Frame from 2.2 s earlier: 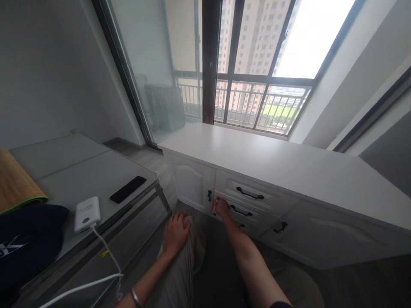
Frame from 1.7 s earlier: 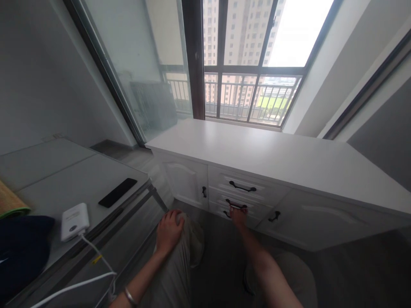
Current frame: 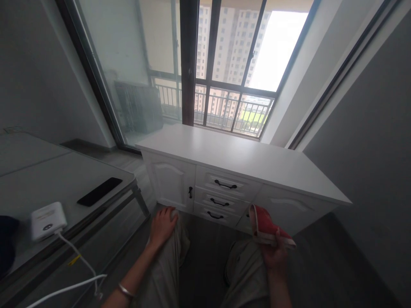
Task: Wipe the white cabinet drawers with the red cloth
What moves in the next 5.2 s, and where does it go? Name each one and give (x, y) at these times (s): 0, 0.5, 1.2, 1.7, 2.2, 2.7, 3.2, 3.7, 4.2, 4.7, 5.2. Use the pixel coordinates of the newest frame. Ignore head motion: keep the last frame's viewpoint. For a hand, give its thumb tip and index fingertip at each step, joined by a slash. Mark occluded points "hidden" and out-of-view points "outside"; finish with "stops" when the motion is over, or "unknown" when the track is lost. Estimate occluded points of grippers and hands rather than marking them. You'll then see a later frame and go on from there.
red cloth: (268, 227) (254, 196) (238, 160) stops
left hand: (174, 214)/(175, 209) (173, 214)/(173, 209) (172, 214)/(172, 209) (172, 214)/(172, 210) (179, 214)/(179, 210) (183, 209)/(183, 207) (183, 196)/(183, 198) (185, 198)/(184, 203) stops

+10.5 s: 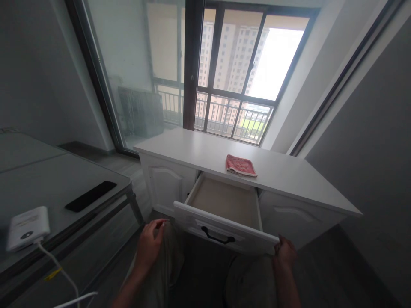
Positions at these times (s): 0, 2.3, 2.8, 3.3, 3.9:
red cloth: (240, 166) hidden hidden hidden (219, 202)
left hand: (164, 223)/(167, 223) (175, 225)/(176, 226) stops

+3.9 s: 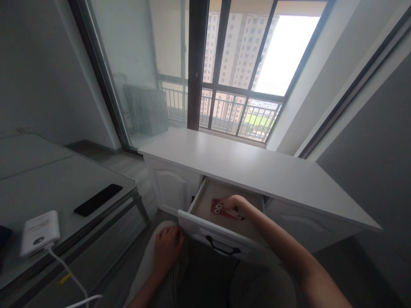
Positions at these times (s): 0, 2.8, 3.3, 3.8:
red cloth: (224, 209) (194, 209) (241, 231) hidden
right hand: (225, 214)/(219, 213) (198, 219)/(198, 219) (247, 246)/(249, 244) unknown

